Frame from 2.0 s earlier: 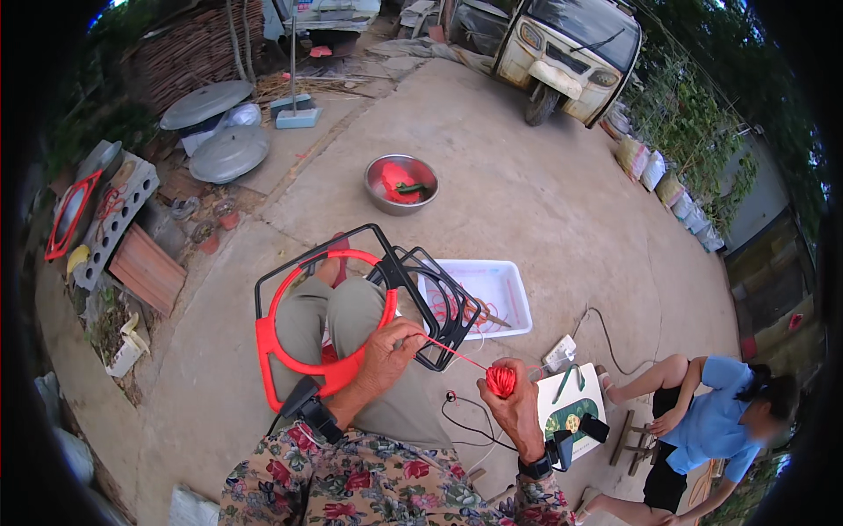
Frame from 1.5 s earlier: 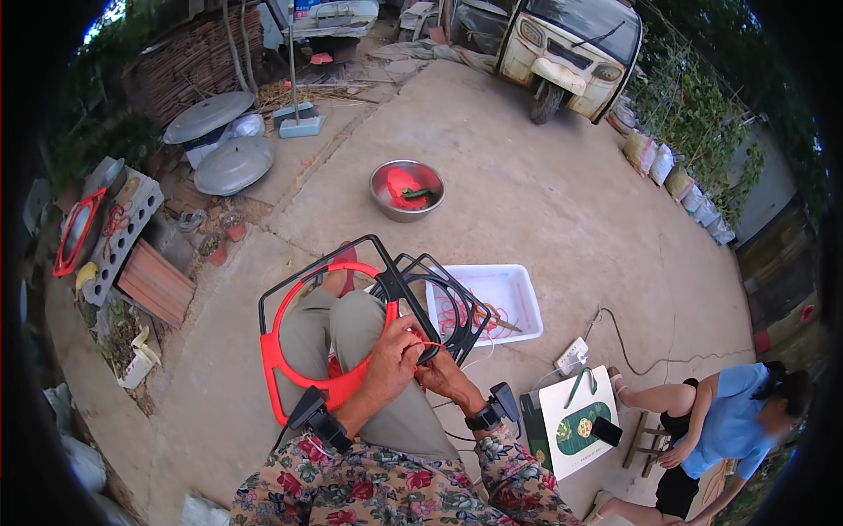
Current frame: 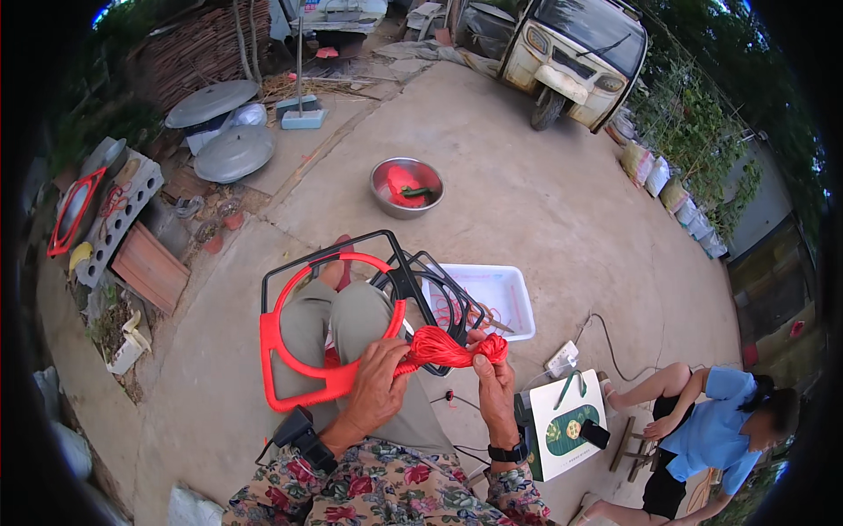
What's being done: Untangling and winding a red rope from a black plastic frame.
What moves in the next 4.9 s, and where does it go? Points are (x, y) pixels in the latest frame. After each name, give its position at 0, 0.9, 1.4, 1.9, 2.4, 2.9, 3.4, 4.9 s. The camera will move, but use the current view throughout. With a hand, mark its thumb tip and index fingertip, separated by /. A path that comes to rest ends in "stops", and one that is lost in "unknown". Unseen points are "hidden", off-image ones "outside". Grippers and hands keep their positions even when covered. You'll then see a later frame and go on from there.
red rope bundle: (454, 348) (452, 393) (438, 391) (451, 410) (448, 414) (459, 410) (492, 397) (437, 316)
left hand: (405, 375)/(407, 345) (414, 369)/(418, 349) (414, 368)/(418, 347) (412, 373)/(417, 353) (414, 375)/(417, 357) (414, 374)/(421, 353) (419, 372)/(435, 353) (408, 341)/(411, 338)
right hand: (480, 356)/(471, 343) (439, 379)/(433, 371) (426, 376)/(429, 391) (438, 397)/(440, 409) (425, 407)/(435, 419) (440, 400)/(444, 410) (472, 384)/(475, 379) (422, 362)/(421, 340)

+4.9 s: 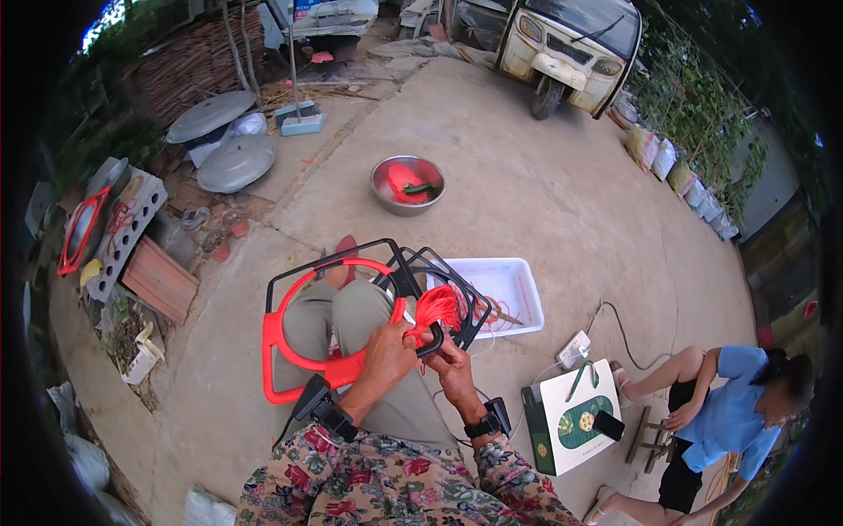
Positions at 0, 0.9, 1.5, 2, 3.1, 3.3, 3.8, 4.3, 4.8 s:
red rope bundle: (437, 310) (498, 365) (472, 422) (458, 449) (516, 417) (454, 396) (427, 345) (436, 352) (437, 345)
left hand: (409, 337)/(412, 334) (414, 368)/(426, 348) (405, 385)/(417, 361) (420, 379)/(429, 359) (439, 361)/(444, 358) (436, 354)/(440, 352) (428, 353)/(428, 347) (426, 351)/(426, 348) (418, 346)/(416, 344)
right hand: (425, 357)/(423, 336) (540, 334)/(522, 340) (450, 426)/(453, 427) (428, 462)/(438, 464) (489, 423)/(500, 405) (453, 405)/(457, 392) (424, 370)/(420, 360) (433, 372)/(439, 327) (432, 364)/(431, 339)

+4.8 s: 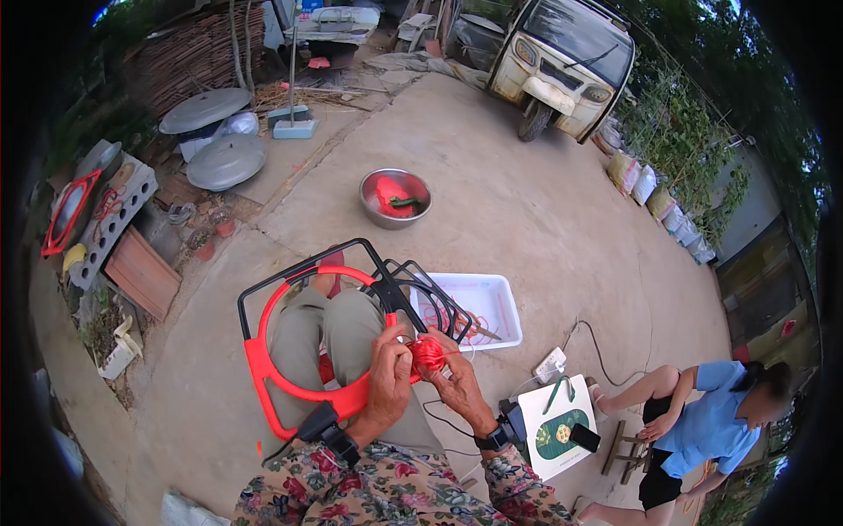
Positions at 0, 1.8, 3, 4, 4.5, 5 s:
red rope bundle: (427, 354) (460, 423) (446, 442) (529, 357) (460, 316) (423, 340)
left hand: (410, 354)/(407, 352) (411, 394)/(423, 372) (414, 389)/(410, 375) (416, 380)/(423, 362) (413, 366)/(412, 341) (405, 360)/(402, 350)
right hand: (422, 372)/(421, 348) (445, 423)/(442, 420) (428, 444)/(440, 450) (551, 338)/(544, 335) (464, 329)/(468, 312) (440, 358)/(444, 346)

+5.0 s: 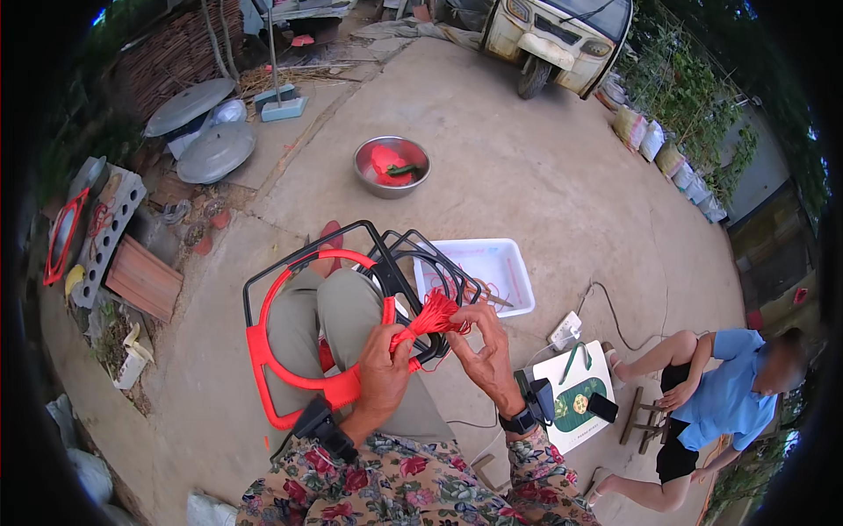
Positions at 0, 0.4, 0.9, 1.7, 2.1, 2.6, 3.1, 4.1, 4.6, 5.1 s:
red rope bundle: (428, 320) (426, 306) (409, 308) (468, 324) (474, 325) (489, 425) (448, 392) (441, 418) (455, 405) (416, 333)
left hand: (410, 342)/(405, 332) (419, 344)/(416, 345) (423, 345)/(420, 346) (427, 375)/(431, 352) (427, 376)/(432, 352) (424, 365)/(420, 345) (414, 366)/(417, 337) (416, 366)/(424, 346) (424, 342)/(426, 344) (416, 341)/(411, 337)
right hand: (448, 338)/(451, 325) (437, 349)/(438, 330) (450, 336)/(432, 334) (485, 325)/(480, 323) (520, 298)/(490, 319) (474, 420)/(479, 419) (424, 393)/(430, 400) (414, 423)/(424, 422) (446, 407)/(451, 386) (410, 348)/(411, 318)

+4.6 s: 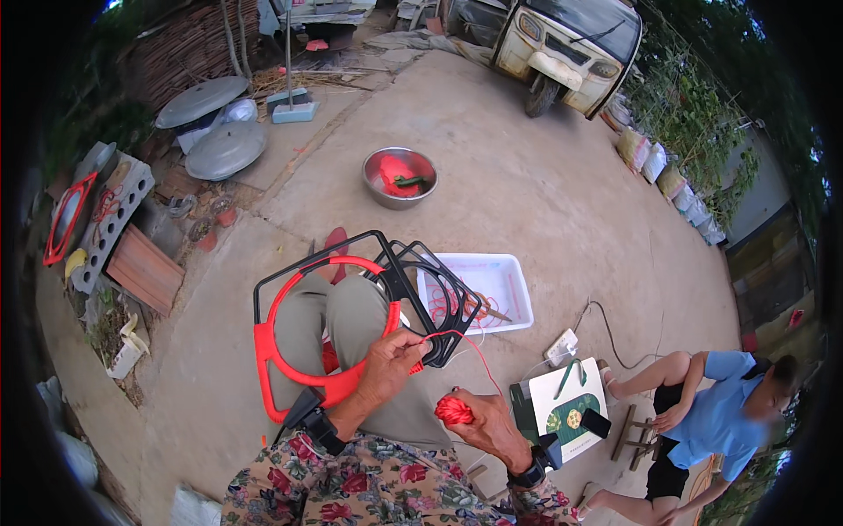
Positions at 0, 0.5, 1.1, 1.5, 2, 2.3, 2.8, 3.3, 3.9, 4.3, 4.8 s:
red rope bundle: (453, 412) (416, 341) (431, 351) (429, 347) (481, 418) (469, 424) (441, 386) (438, 409) (446, 414) (479, 325) (418, 335)
left hand: (425, 350)/(426, 352) (417, 348)/(413, 345) (413, 346)/(411, 346) (408, 344)/(407, 339) (420, 365)/(413, 362) (408, 379)/(409, 363) (413, 374)/(412, 355) (420, 378)/(426, 355) (422, 378)/(421, 359) (422, 371)/(423, 343) (414, 345)/(408, 330)
right hand: (445, 413)/(450, 393) (409, 356)/(411, 327) (430, 364)/(439, 321) (429, 362)/(428, 341) (470, 414)/(473, 412) (458, 422)/(455, 417) (431, 369)/(424, 377) (431, 393)/(435, 409) (441, 398)/(440, 411) (479, 346)/(481, 331) (437, 339)/(428, 317)

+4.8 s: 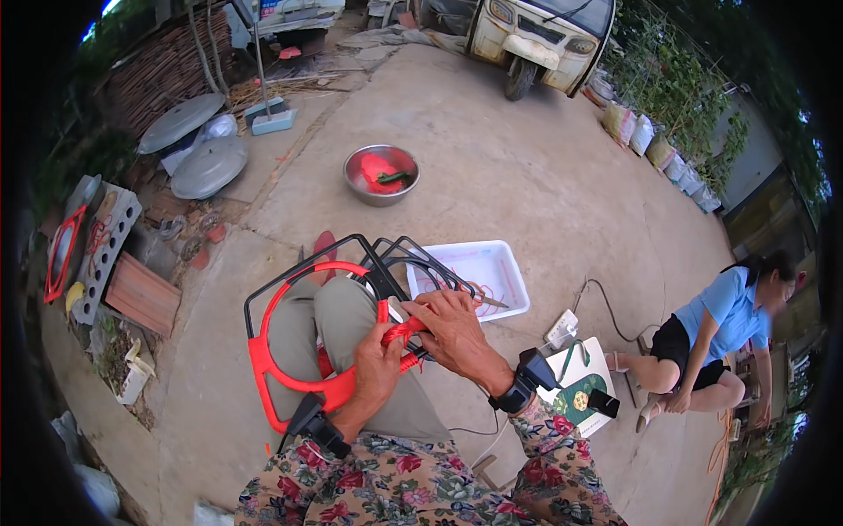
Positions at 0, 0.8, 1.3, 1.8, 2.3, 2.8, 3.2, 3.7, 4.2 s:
black frame partly wrapped in red: (325, 325) (344, 309) (378, 305) (387, 306) (370, 313) (342, 308) (319, 323) (315, 338) (307, 339)
red rope bundle: (406, 330) (399, 313) (393, 311) (492, 374) (463, 390) (478, 399) (495, 450) (434, 393) (423, 424)
left hand: (404, 341)/(397, 326) (384, 342)/(386, 341) (394, 348)/(391, 359) (411, 365)/(407, 362) (403, 360)/(396, 357) (390, 354)/(391, 344) (389, 346)/(390, 336) (405, 382)/(407, 359) (406, 397)/(410, 372)
right hand: (424, 332)/(413, 312) (401, 362)/(399, 344) (398, 363)/(398, 340) (521, 360)/(503, 350) (469, 373)/(467, 367) (474, 389)/(464, 384) (483, 437)/(483, 438) (413, 394)/(414, 400) (403, 423)/(419, 429)

